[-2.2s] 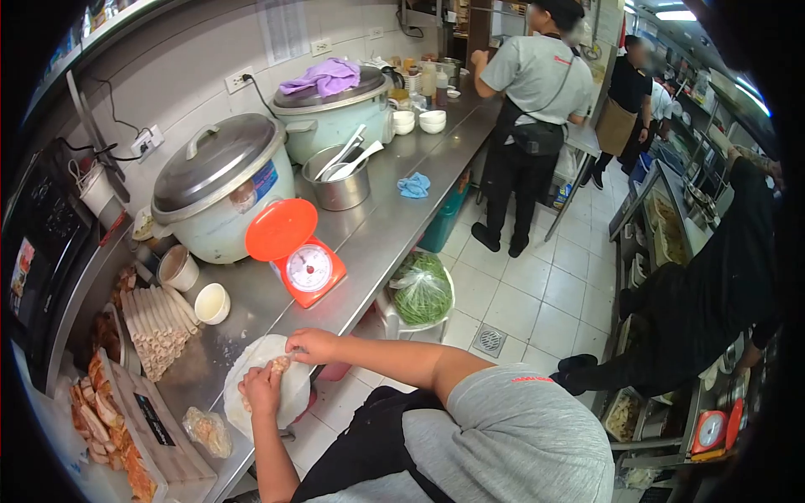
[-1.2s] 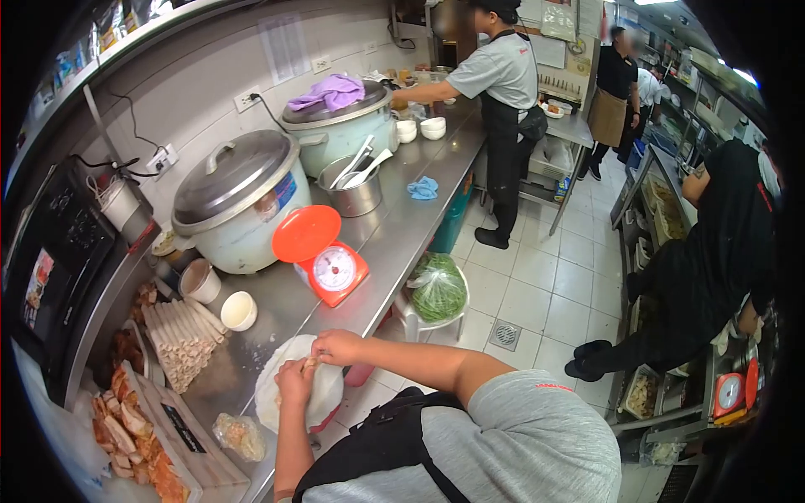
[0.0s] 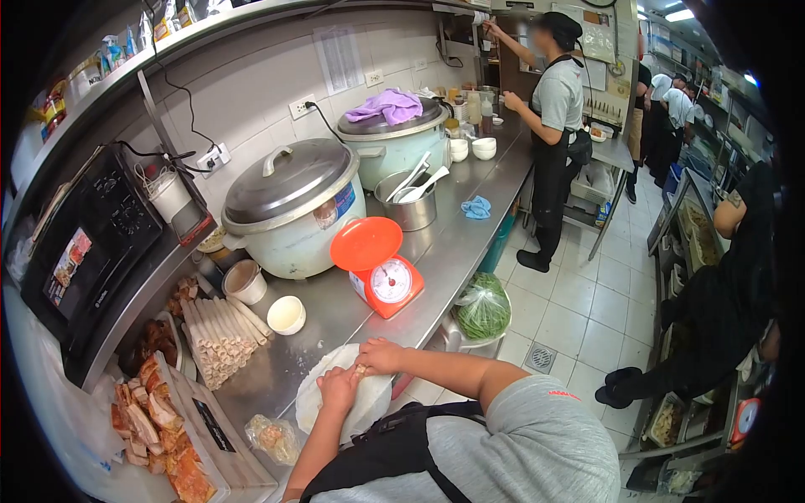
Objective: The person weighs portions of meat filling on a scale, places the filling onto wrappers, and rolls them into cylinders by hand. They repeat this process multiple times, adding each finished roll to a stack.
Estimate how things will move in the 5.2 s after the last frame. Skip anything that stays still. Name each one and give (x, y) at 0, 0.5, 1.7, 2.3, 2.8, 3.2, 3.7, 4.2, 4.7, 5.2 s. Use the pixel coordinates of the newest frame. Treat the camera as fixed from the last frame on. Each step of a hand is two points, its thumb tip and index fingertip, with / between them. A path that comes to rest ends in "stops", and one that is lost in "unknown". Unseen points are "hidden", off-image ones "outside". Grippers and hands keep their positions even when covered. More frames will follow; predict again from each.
portion of pink meat filling: (350, 373) (341, 389) (345, 381) (345, 384) (348, 381) (348, 380) (348, 380) (349, 379) (348, 380) (347, 386)
left hand: (356, 377)/(356, 368) (358, 378)/(354, 369) (350, 390)/(342, 376) (349, 391)/(342, 380) (349, 393)/(342, 381) (349, 391)/(342, 381) (349, 391)/(343, 381) (349, 391)/(343, 380) (350, 392)/(342, 381) (361, 385)/(349, 372)
right hand: (369, 377)/(357, 365) (361, 374)/(359, 367) (356, 378)/(351, 372) (360, 384)/(349, 375) (362, 348)/(353, 335) (442, 148)/(461, 104) (510, 106)/(516, 66) (405, 366)/(383, 362) (423, 171)/(416, 136) (376, 369)/(358, 360)

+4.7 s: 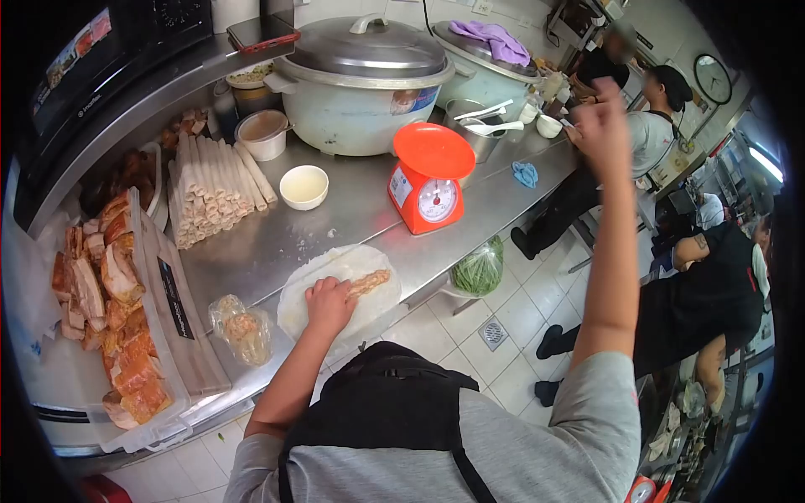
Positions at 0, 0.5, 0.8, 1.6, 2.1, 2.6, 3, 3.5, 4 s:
portion of pink meat filling: (357, 287) (350, 292) (338, 298) (337, 300) (333, 302) (327, 305) stops
left hand: (354, 301)/(349, 285) (368, 297)/(360, 278) (383, 284)/(377, 271) (335, 309)/(328, 292) (327, 315)/(321, 297) (318, 317)/(314, 303) (315, 323)/(307, 307) (310, 327)/(301, 310) (305, 332)/(299, 319)
right hand: (565, 128)/(582, 98) (387, 285)/(373, 268) (391, 282)/(379, 264) (350, 307)/(340, 289) (336, 314)/(326, 298) (326, 312)/(321, 302) (322, 318)/(315, 307) (318, 320)/(314, 309) (316, 325)/(311, 313)

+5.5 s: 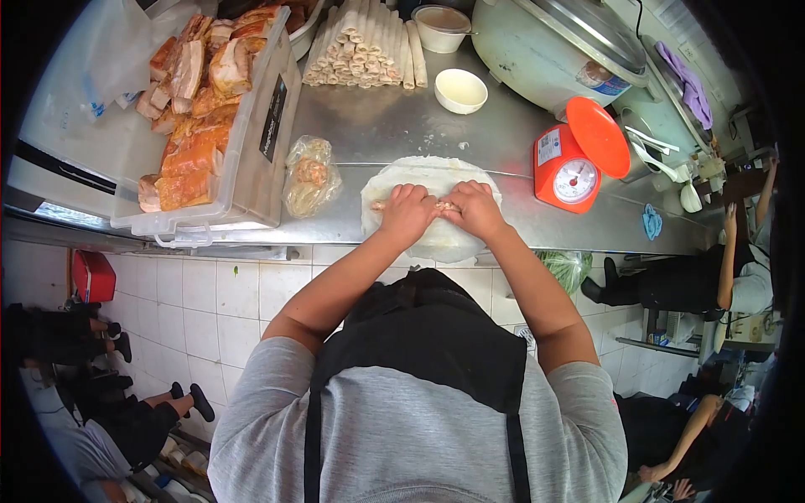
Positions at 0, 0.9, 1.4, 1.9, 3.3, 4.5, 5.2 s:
white spring roll wrapper: (431, 207) (431, 207) (432, 207) (436, 186) (427, 184) (444, 191) (443, 193)
left hand: (435, 216)/(435, 202) (453, 219)/(457, 204) (395, 253)/(405, 225) (403, 184)/(392, 184) (391, 178)/(381, 169) (447, 183)/(432, 171) (445, 183)/(428, 172)
right hand: (445, 215)/(445, 200) (479, 221)/(475, 204) (478, 254)/(473, 235) (473, 185)/(478, 181) (389, 217)/(391, 201) (457, 217)/(460, 203) (464, 223)/(467, 208)

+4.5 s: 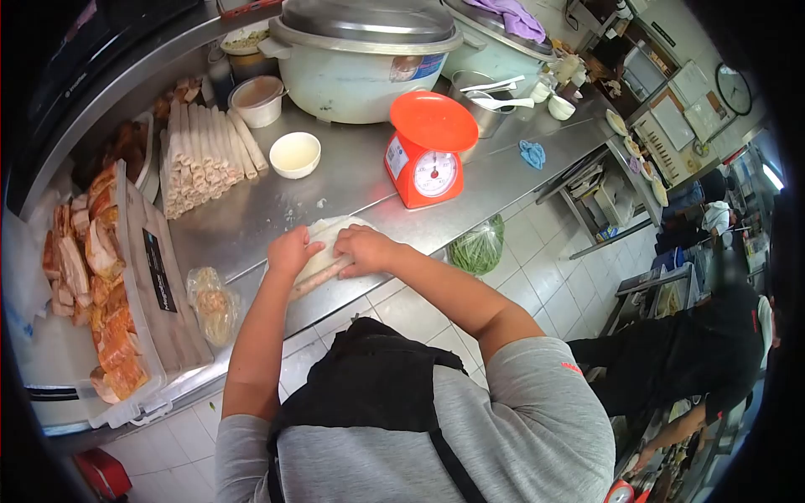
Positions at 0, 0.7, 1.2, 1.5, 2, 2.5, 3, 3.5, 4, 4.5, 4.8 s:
white spring roll wrapper: (323, 255) (324, 257) (321, 259) (318, 261) (312, 264) (304, 268) (309, 264) (317, 269) (314, 261) (310, 265) (316, 261)
left hand: (322, 247)/(304, 243) (321, 248)/(302, 247) (322, 246)/(303, 246) (321, 246)/(302, 246) (317, 240)/(304, 242) (281, 220)/(291, 228) (255, 282)/(251, 270) (293, 304)/(285, 295) (301, 284)/(293, 273) (302, 293)/(296, 277) (289, 293)/(282, 281)
right hand: (345, 272)/(341, 258) (355, 273)/(350, 258) (356, 271)/(351, 256) (346, 275)/(342, 261) (330, 286)/(326, 272) (312, 298)/(309, 282) (290, 309)/(287, 296) (363, 264)/(358, 255) (344, 267)/(338, 253) (326, 274)/(318, 263) (369, 246)/(361, 238)

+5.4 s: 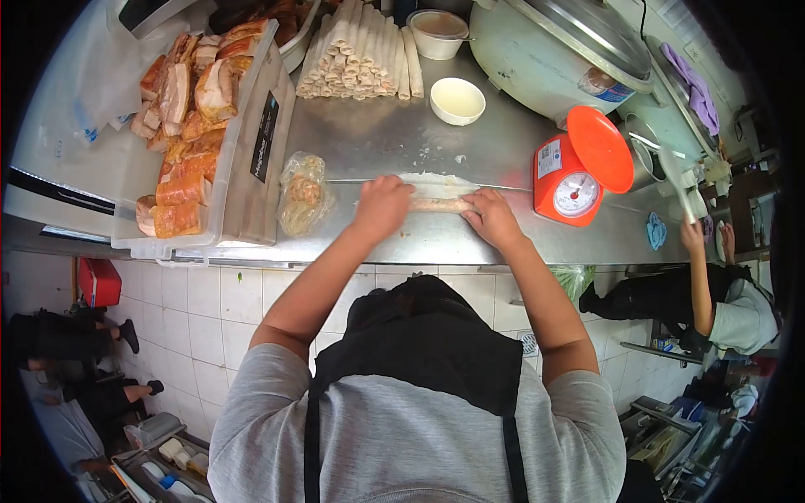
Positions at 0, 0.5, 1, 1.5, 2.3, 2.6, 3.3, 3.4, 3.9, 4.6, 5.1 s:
left hand: (410, 207)/(410, 195) (422, 209)/(421, 198) (420, 190)/(415, 189) (437, 205)/(439, 189) (379, 205)/(376, 182) (391, 207)/(387, 187) (392, 205)/(388, 187) (393, 205)/(388, 188) (391, 205)/(382, 188) (389, 205)/(379, 191) (374, 207)/(371, 195)
right hand: (466, 216)/(465, 198) (467, 208)/(464, 200) (456, 204)/(456, 187) (450, 207)/(448, 188) (460, 132)/(469, 110) (463, 128)/(461, 111) (466, 215)/(444, 178) (484, 223)/(463, 186) (446, 119)/(451, 108) unknown

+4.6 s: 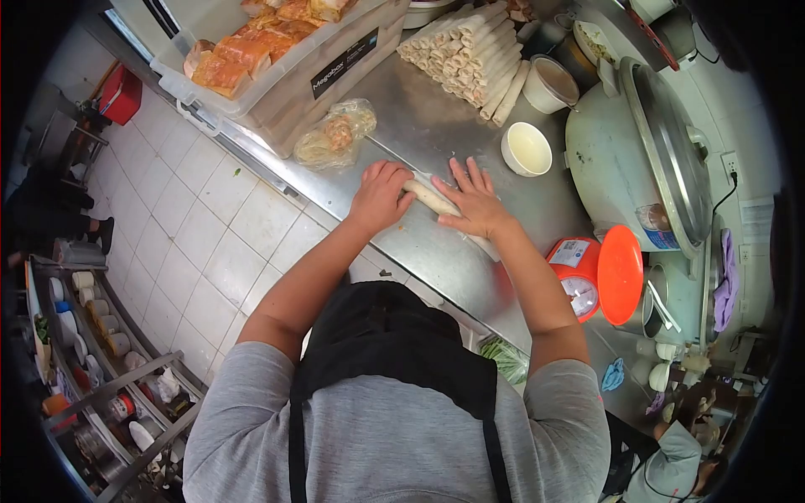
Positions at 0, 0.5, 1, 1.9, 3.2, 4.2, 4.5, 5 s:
white spring roll wrapper: (444, 206) (444, 210) (436, 204) (456, 216) (462, 200) (451, 205) (463, 226) (496, 246)
left hand: (409, 195)/(410, 177) (395, 188)/(400, 175) (387, 184)/(393, 172) (422, 208)/(435, 191) (445, 195)/(455, 186) (434, 200)/(439, 211) (490, 189)/(482, 194) (532, 251)/(535, 247)

